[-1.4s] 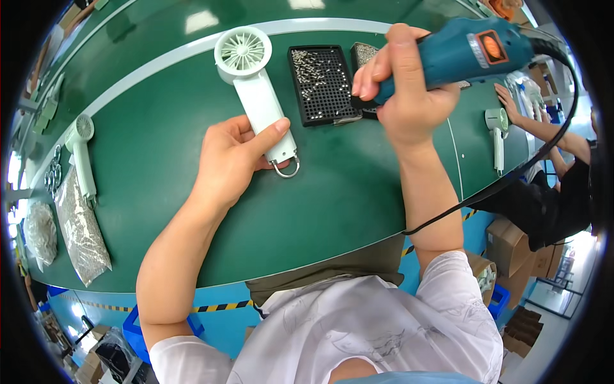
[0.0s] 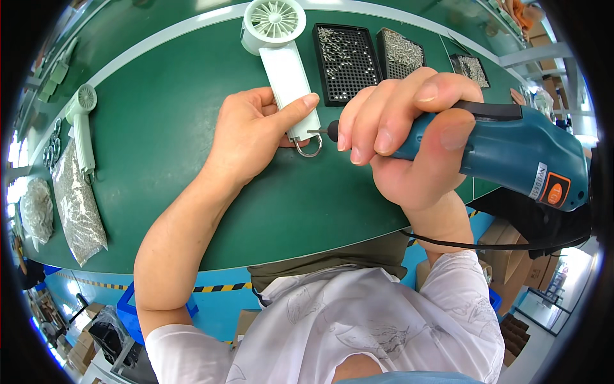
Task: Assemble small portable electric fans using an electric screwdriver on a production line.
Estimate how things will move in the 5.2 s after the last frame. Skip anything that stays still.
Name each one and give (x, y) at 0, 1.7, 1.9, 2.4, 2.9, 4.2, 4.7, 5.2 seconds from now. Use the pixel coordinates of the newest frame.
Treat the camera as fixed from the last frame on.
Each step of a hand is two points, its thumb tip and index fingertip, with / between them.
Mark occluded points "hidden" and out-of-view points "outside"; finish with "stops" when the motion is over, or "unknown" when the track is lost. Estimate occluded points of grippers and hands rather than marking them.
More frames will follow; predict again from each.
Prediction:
teal electric screwdriver: (489, 144) (319, 62) (305, 62) (315, 73) (298, 63) (268, 52) (300, 77) (391, 44)
mint green handheld fan: (286, 75) (290, 183) (282, 184) (271, 188) (274, 185) (254, 184) (305, 191) (318, 192)
left hand: (315, 96)/(305, 108) (280, 213)/(259, 181) (229, 142)/(210, 85) (227, 162)/(235, 88) (269, 153)/(251, 99) (205, 166)/(236, 93) (263, 198)/(286, 108) (281, 189)/(307, 123)
right hand: (474, 145)/(415, 93) (335, 105)/(353, 114) (322, 106)/(333, 123) (316, 113)/(323, 135) (294, 122)/(306, 139) (280, 111)/(284, 94) (290, 132)/(319, 114) (354, 76)/(370, 84)

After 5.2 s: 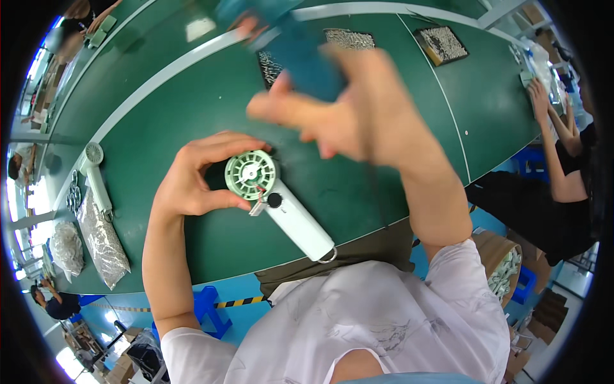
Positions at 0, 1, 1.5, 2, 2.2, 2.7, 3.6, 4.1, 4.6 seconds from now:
teal electric screwdriver: (297, 56) (456, 21) (451, 22) (456, 22) (456, 22) (455, 22) (472, 15) (331, 125) (249, 153)
mint green handheld fan: (283, 206) (307, 200) (307, 200) (307, 201) (307, 201) (306, 200) (302, 204) (307, 203) (310, 203)
left hand: (250, 208)/(262, 147) (276, 202)/(290, 141) (277, 205)/(290, 141) (279, 205)/(290, 141) (279, 205)/(290, 141) (278, 206)/(291, 142) (273, 202)/(288, 142) (279, 195)/(291, 138) (282, 195)/(293, 132)
right hand: (259, 105)/(295, 100) outside/(411, 2) outside/(406, 12) outside/(410, 11) outside/(410, 11) outside/(411, 10) outside (399, 93)/(276, 92) (234, 186)/(205, 150)

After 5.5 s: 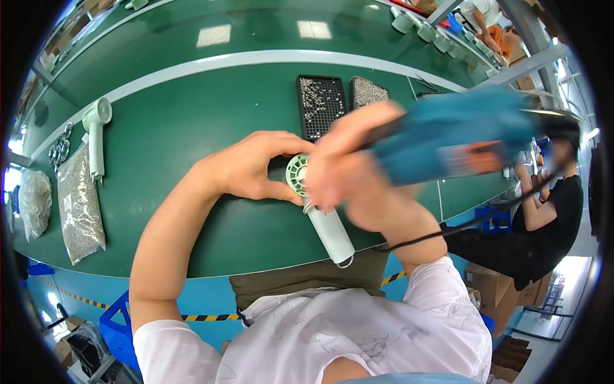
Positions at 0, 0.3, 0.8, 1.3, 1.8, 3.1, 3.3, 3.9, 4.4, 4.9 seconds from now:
teal electric screwdriver: (441, 137) (446, 86) (411, 82) (407, 81) (411, 76) (381, 112) (369, 97) (480, 110) (432, 81) (427, 76)
right hand: (336, 164)/(328, 150) (419, 62)/(409, 62) (377, 53)/(368, 64) (367, 57)/(359, 66) (362, 53)/(361, 58) (331, 105)/(325, 98) (312, 101)/(312, 97) (468, 87)/(424, 70) (404, 55)/(398, 64) (394, 57)/(389, 70)

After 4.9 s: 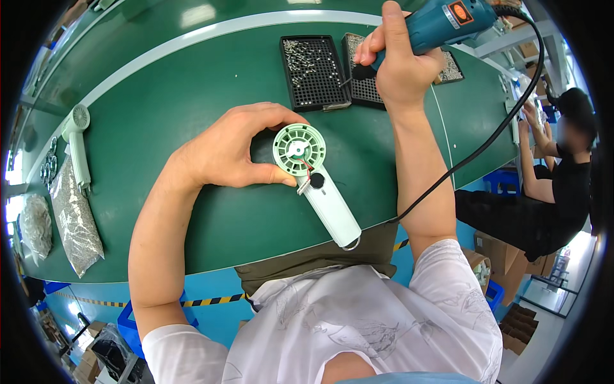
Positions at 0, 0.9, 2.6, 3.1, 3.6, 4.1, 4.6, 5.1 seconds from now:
teal electric screwdriver: (428, 27) (487, 92) (413, 95) (539, 301) (511, 294) (508, 273) (512, 286) (510, 252)
mint green handheld fan: (319, 187) (319, 187) (329, 183) (355, 181) (499, 116) (502, 121) (510, 120) (495, 87)
left hand: (291, 182)/(305, 128) (290, 180)/(306, 126) (304, 171)/(317, 122) (308, 169)/(317, 119) (490, 109)/(477, 93) (492, 117)/(490, 95) (485, 103)/(496, 77) (479, 80)/(475, 68)
right hand: (385, 6)/(381, 21) (489, 76)/(415, 41) (367, 101)/(365, 87) (534, 311)/(538, 290) (510, 317)/(515, 298) (514, 292)/(517, 273) (506, 294)/(504, 273) (516, 265)/(510, 249)

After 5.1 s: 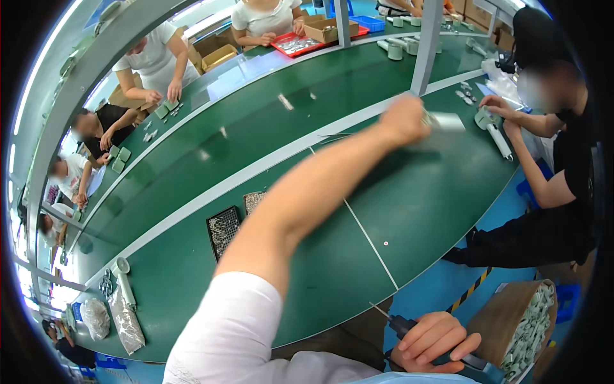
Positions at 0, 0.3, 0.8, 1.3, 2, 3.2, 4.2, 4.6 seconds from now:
teal electric screwdriver: (451, 355) (448, 334) (399, 340) outside outside (197, 220) (224, 213) (222, 214)
mint green handheld fan: (436, 121) (257, 90) (221, 113) hidden hidden hidden hidden hidden
mint green handheld fan: (123, 280) (123, 280) (123, 280) (127, 276) (185, 284) (183, 275) (199, 271) (200, 270)
left hand: (418, 126)/(409, 116) (260, 94)/(247, 96) (191, 162)/(180, 161) (137, 281)/(128, 284) (189, 300)/(174, 287) (180, 274)/(201, 269) (211, 285)/(220, 280) (210, 283)/(220, 280)
right hand: (460, 370)/(453, 350) (456, 348)/(449, 328) (427, 344)/(405, 328) outside outside (166, 193)/(185, 221) (198, 194)/(208, 205) (196, 196)/(208, 214)

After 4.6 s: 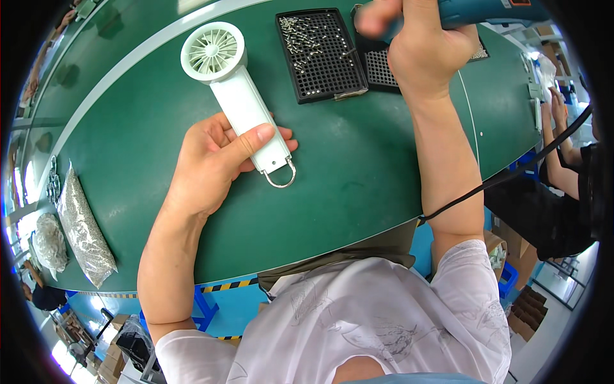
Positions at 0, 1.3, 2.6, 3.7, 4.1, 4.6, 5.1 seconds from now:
teal electric screwdriver: (460, 10) (490, 165) (441, 182) (278, 41) (275, 55) (290, 65) (263, 65)
mint green handheld fan: (238, 101) (237, 97) (240, 93) (283, 188) (312, 201) (296, 195) (286, 199)
left hand: (270, 124)/(273, 122) (272, 108)/(277, 114) (283, 98)/(285, 110) (300, 214)/(253, 195) (239, 172)/(206, 105) (238, 183)/(237, 99) (229, 190)/(237, 112)
right hand: outside (568, 145)/(442, 40) (314, 173)/(305, 131) (298, 98)/(308, 118) (292, 114)/(304, 131) (301, 126)/(314, 135) (279, 127)/(296, 126)

